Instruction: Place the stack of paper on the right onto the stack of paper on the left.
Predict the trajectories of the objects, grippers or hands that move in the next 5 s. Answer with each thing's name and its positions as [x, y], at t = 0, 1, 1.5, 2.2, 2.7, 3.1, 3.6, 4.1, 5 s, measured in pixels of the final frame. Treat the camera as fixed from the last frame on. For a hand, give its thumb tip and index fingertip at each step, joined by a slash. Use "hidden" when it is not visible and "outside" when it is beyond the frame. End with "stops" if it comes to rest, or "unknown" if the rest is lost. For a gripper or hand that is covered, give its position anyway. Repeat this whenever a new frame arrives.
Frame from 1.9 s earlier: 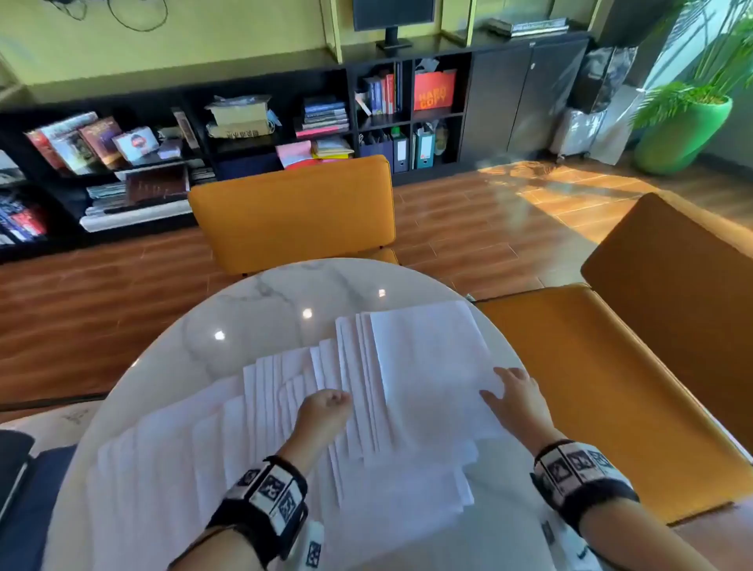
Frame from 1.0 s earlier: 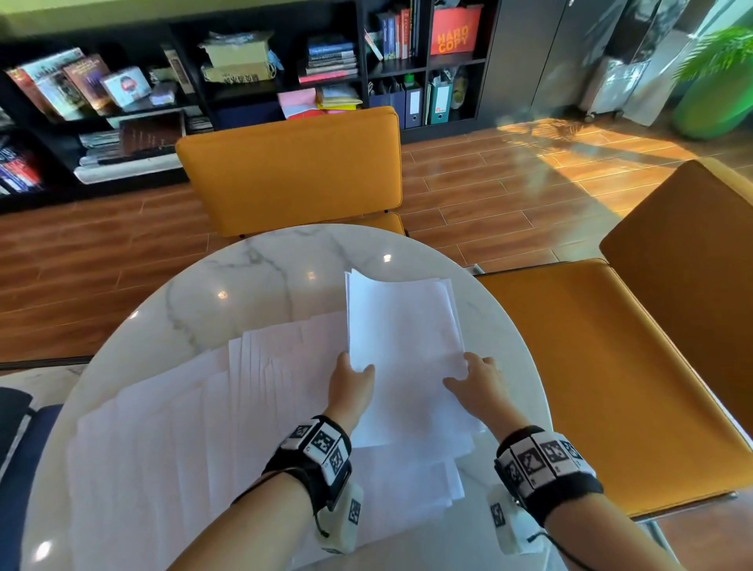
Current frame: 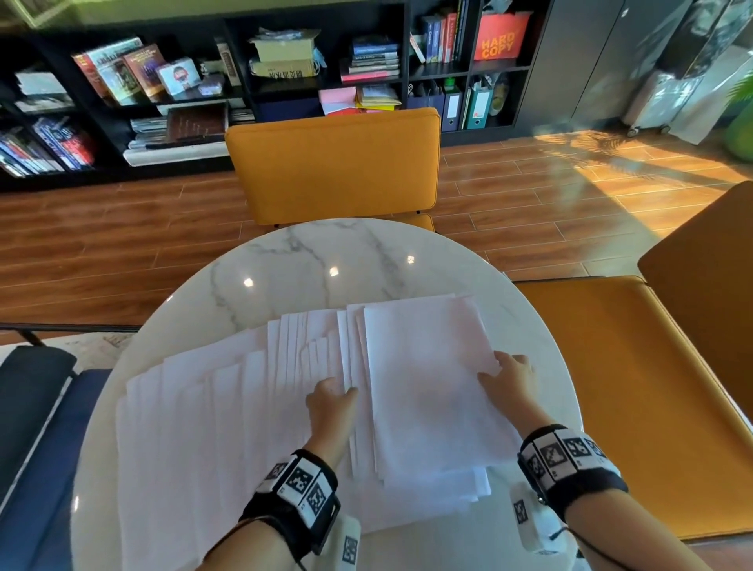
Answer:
stack of white paper: [431, 386] [418, 406] [422, 425] [405, 432] [389, 429] [395, 423] [398, 411] [378, 407] [364, 398]
left hand: [353, 392]/[337, 380] [356, 396]/[359, 366] [337, 418]/[331, 398] [327, 435]/[325, 421] [332, 428]/[333, 394] [338, 410]/[337, 393] [297, 400]/[293, 404] [306, 391]/[306, 391] [304, 393]/[298, 373]
right hand: [484, 374]/[496, 355] [454, 391]/[473, 371] [473, 404]/[474, 389] [453, 420]/[465, 381] [435, 413]/[444, 402] [444, 408]/[456, 388] [445, 401]/[462, 378] [427, 393]/[433, 381] [414, 390]/[420, 380]

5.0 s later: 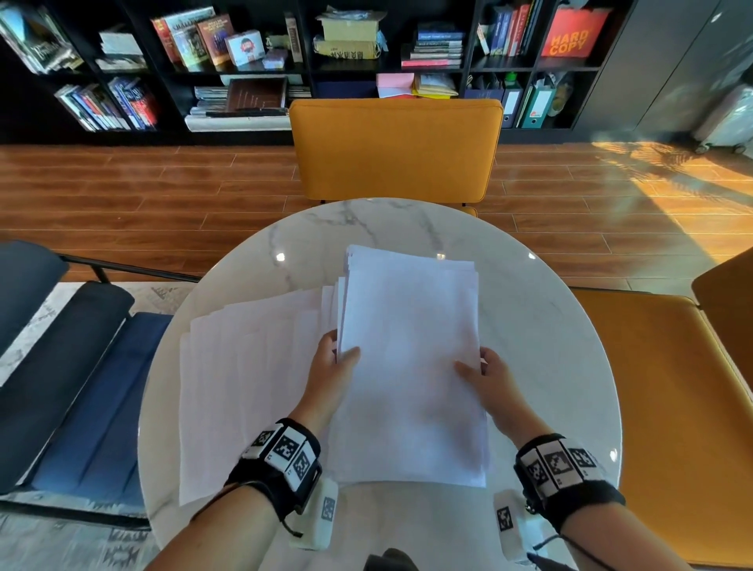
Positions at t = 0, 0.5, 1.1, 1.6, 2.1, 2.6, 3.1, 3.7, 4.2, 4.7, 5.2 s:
stack of white paper: [409, 365] [411, 382] [374, 394] [376, 380] [380, 414] [371, 419] [341, 432] [325, 435] [321, 437] [313, 424] [328, 411]
left hand: [357, 351]/[352, 333] [306, 379]/[290, 362] [309, 365]/[302, 353] [322, 362]/[328, 341] [325, 378]/[328, 379] [258, 403]/[237, 391] [256, 407]/[235, 383] [263, 385]/[241, 376] [262, 403]/[264, 372] [254, 389]/[258, 367] [226, 390]/[210, 378]
right hand: [457, 365]/[463, 358] [457, 366]/[458, 358] [415, 373]/[417, 364] [420, 368]/[432, 358] [421, 386]/[421, 375] [412, 390]/[426, 367] [391, 395]/[396, 378] [370, 407]/[365, 392] [363, 403]/[371, 374] [362, 402]/[363, 393] [366, 389]/[376, 375]

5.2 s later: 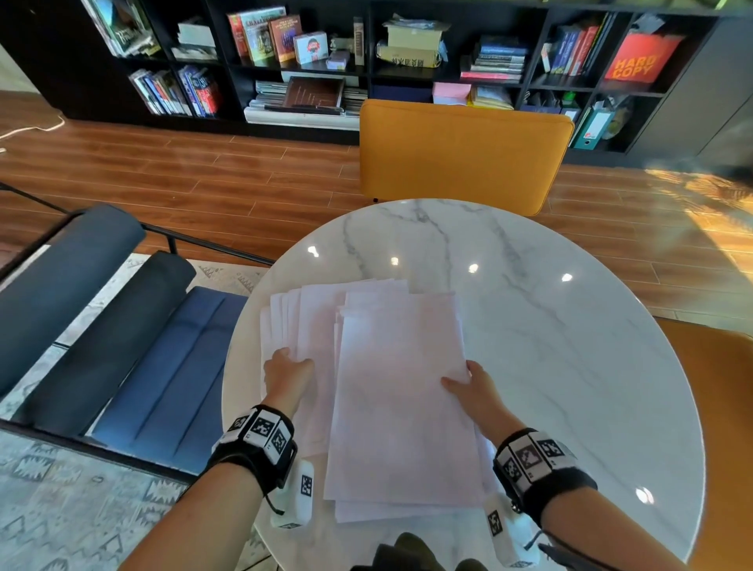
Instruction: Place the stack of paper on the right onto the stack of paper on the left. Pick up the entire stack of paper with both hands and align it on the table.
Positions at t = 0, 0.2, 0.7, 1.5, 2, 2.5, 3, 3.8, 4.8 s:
stack of white paper: [402, 398] [395, 397] [385, 389] [365, 387] [352, 405] [341, 409] [337, 406] [442, 315] [544, 343]
left hand: [308, 364]/[288, 351] [305, 365]/[284, 354] [314, 346]/[309, 344] [319, 359]/[319, 338] [303, 373]/[300, 358] [285, 375]/[262, 372] [286, 369]/[269, 356] [371, 310]/[362, 304] [474, 305]/[471, 294]
right hand: [443, 380]/[451, 369] [446, 377]/[455, 351] [438, 364]/[450, 341] [416, 372]/[423, 355] [400, 380]/[413, 354] [390, 369]/[397, 358] [378, 371]/[381, 358] [495, 332]/[499, 305] [602, 331]/[596, 313]

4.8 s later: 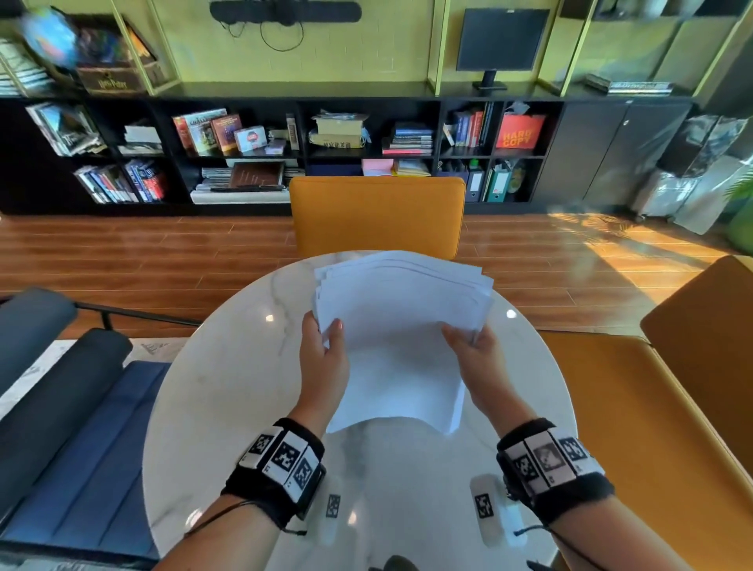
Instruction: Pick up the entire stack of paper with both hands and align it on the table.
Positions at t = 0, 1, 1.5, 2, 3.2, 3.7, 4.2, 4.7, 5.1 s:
stack of white paper: [400, 341] [407, 336] [405, 338] [396, 353] [395, 356] [395, 359] [393, 366] [396, 358] [398, 365]
left hand: [338, 318]/[336, 310] [350, 307]/[332, 287] [347, 308]/[337, 298] [342, 337]/[341, 327] [320, 327]/[299, 311] [328, 344]/[313, 328] [318, 343]/[303, 329] [326, 358]/[305, 343] [326, 361]/[310, 353]
right hand: [442, 326]/[442, 315] [449, 317]/[458, 301] [447, 317]/[464, 294] [439, 349]/[438, 336] [454, 328]/[451, 325] [447, 347]/[451, 339] [453, 342]/[454, 337] [448, 366]/[448, 364] [453, 374]/[455, 367]

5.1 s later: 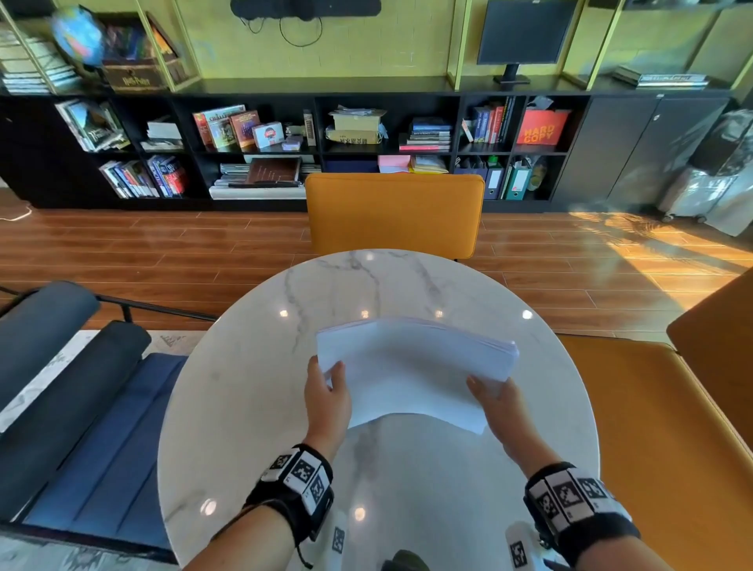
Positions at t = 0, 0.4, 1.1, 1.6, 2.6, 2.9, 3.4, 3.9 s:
stack of white paper: [412, 370] [412, 341] [414, 349] [408, 348] [409, 351] [389, 345] [417, 353] [416, 330]
left hand: [339, 364]/[323, 354] [369, 301]/[373, 291] [344, 300]/[332, 293] [345, 326]/[344, 319] [344, 332]/[344, 321] [355, 305]/[362, 295] [340, 307]/[303, 279] [349, 329]/[341, 315]
right hand: [469, 380]/[471, 373] [453, 337]/[501, 279] [457, 317]/[460, 306] [461, 342]/[458, 337] [449, 374]/[453, 370] [466, 329]/[509, 284] [471, 315]/[466, 307] [475, 318]/[470, 311]

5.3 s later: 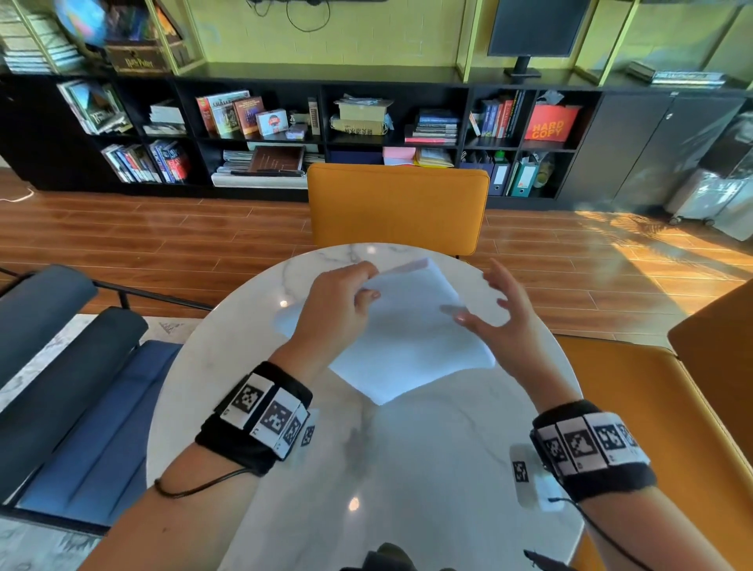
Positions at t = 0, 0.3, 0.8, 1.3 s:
stack of white paper: [398, 330] [410, 338] stops
left hand: [373, 285]/[379, 273] [403, 293]/[394, 282] [356, 304]/[345, 292] [351, 359]/[347, 362]
right hand: [458, 312]/[487, 265] [439, 304]/[439, 293] [449, 321]/[447, 309] [447, 369]/[445, 360]

